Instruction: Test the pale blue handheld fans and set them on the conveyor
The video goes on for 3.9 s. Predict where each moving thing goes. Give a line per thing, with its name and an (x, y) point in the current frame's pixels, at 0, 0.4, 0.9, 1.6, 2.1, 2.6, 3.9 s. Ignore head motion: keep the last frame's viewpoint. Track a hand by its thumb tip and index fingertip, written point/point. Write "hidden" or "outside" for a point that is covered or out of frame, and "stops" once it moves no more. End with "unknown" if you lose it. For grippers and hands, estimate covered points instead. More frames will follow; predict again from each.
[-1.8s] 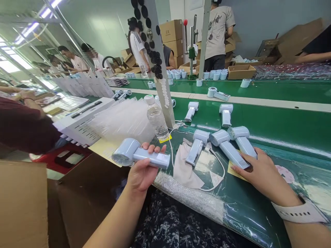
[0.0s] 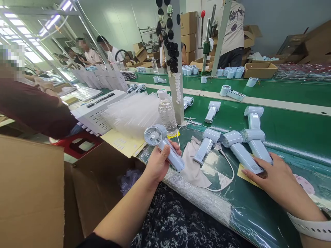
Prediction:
pale blue handheld fan: (164, 146) (146, 141) (161, 134) (211, 127) (215, 132) (212, 124) (205, 121)
pale blue handheld fan: (253, 116) (253, 116) (253, 116) (253, 116) (259, 108) (225, 122) (227, 105)
left hand: (169, 145)/(171, 144) (163, 149)/(155, 143) (170, 140)/(173, 138) (211, 119)/(220, 128) (206, 117)/(229, 124) (204, 115)/(221, 124) (192, 111)/(213, 128)
right hand: (245, 166)/(251, 157) (244, 165)/(249, 157) (242, 166)/(248, 157) (231, 156)/(236, 145) (258, 126)/(246, 125) (231, 145)/(222, 139) (221, 153)/(213, 166)

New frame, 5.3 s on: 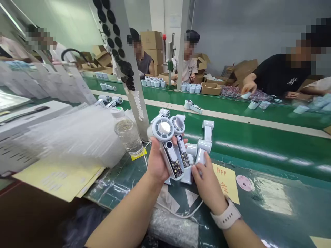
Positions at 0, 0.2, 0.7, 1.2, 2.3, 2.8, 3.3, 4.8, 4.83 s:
pale blue handheld fan: (168, 145) (173, 146) (193, 151) (189, 146) (184, 144) (183, 143) (184, 143) (191, 153) (191, 153)
pale blue handheld fan: (180, 138) (187, 138) (231, 147) (223, 148) (216, 155) (218, 155) (218, 154) (225, 160) (225, 160)
left hand: (153, 135)/(174, 145) (165, 140)/(181, 149) (196, 159)/(199, 159) (200, 161)/(198, 149) (193, 154)/(189, 147) (191, 151)/(187, 144) (192, 149)/(189, 148) (191, 148)/(198, 154) (191, 148)/(198, 153)
right hand: (193, 163)/(193, 173) (198, 163)/(195, 166) (215, 160)/(212, 156) (209, 161)/(206, 155) (207, 161)/(202, 162) (208, 159)/(203, 160) (208, 158)/(203, 159) (221, 153)/(213, 161) (222, 153)/(213, 160)

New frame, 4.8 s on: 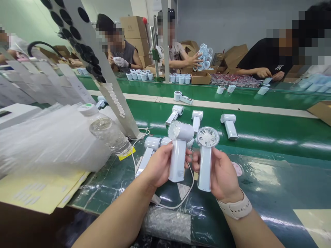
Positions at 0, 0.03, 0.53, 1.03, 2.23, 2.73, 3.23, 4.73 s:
pale blue handheld fan: (179, 148) (179, 148) (176, 148) (182, 152) hidden (115, 180) (129, 167) (182, 153)
pale blue handheld fan: (206, 155) (206, 155) (207, 150) (208, 153) (318, 222) hidden hidden outside
pale blue handheld fan: (229, 125) (229, 125) (229, 125) (229, 125) (229, 125) (229, 125) (229, 125) (236, 122)
pale blue handheld fan: (197, 119) (197, 119) (197, 119) (197, 119) (197, 119) (197, 119) (197, 119) (224, 123)
left hand: (178, 143)/(187, 148) (178, 143)/(186, 147) (183, 149)/(182, 144) (183, 148)/(180, 146) unknown
right hand: (210, 145)/(201, 154) (210, 145)/(202, 153) (217, 145)/(210, 138) (209, 145)/(204, 138) (276, 225)/(277, 214) unknown

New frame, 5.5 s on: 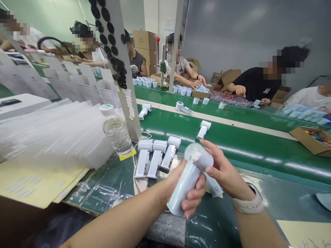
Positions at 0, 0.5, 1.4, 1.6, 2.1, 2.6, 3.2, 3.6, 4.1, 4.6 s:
pale blue handheld fan: (189, 176) (185, 173) (187, 174) (187, 175) (184, 180) (199, 188) (199, 193) (192, 199) (199, 195) (203, 185)
pale blue handheld fan: (226, 152) (221, 167) stops
left hand: (196, 155)/(200, 186) (170, 140)/(167, 142) (175, 142)/(175, 146) (173, 142)/(174, 146) (169, 140)/(169, 142) (191, 154)/(194, 155) (168, 138)/(175, 141) (170, 138)/(174, 140) (171, 138)/(175, 140) (192, 153)/(195, 157)
right hand: (207, 166)/(200, 143) (187, 165)/(191, 156) (186, 170)/(193, 154) (188, 170)/(194, 155) (182, 166)/(188, 163) (196, 163)/(192, 152) (205, 210)/(199, 187) (204, 213)/(193, 193) (203, 210)/(194, 190) (206, 190)/(196, 190)

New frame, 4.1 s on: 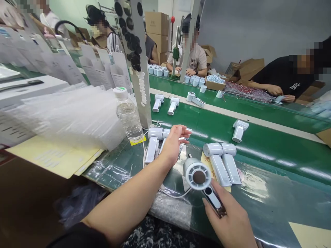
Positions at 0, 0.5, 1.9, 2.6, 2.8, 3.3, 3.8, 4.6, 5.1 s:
pale blue handheld fan: (204, 185) (210, 176) (202, 187) (194, 191) (193, 191) (190, 191) (188, 187) (183, 188) (188, 185)
translucent plastic bag: hidden hidden hidden hidden hidden hidden hidden (93, 123) (88, 147)
left hand: (181, 127)/(185, 130) (202, 144)/(205, 148) (148, 191)/(153, 198) (69, 165)/(69, 161) (68, 164)/(74, 157) (84, 164)/(87, 166) (159, 174)/(156, 179) (105, 135)/(99, 129) (112, 144)/(98, 147)
right hand: (208, 199)/(200, 180) (214, 181)/(203, 180) (205, 192)/(196, 194) (196, 196)/(188, 197) unknown

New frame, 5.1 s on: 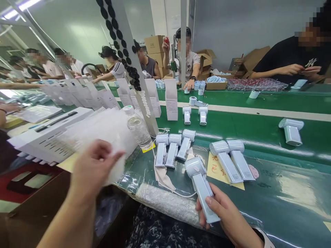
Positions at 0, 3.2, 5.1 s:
pale blue handheld fan: (201, 186) (86, 204) hidden
translucent plastic bag: (111, 155) (86, 205) hidden
left hand: (127, 150)/(118, 154) (50, 177)/(52, 179) (197, 157)/(203, 158)

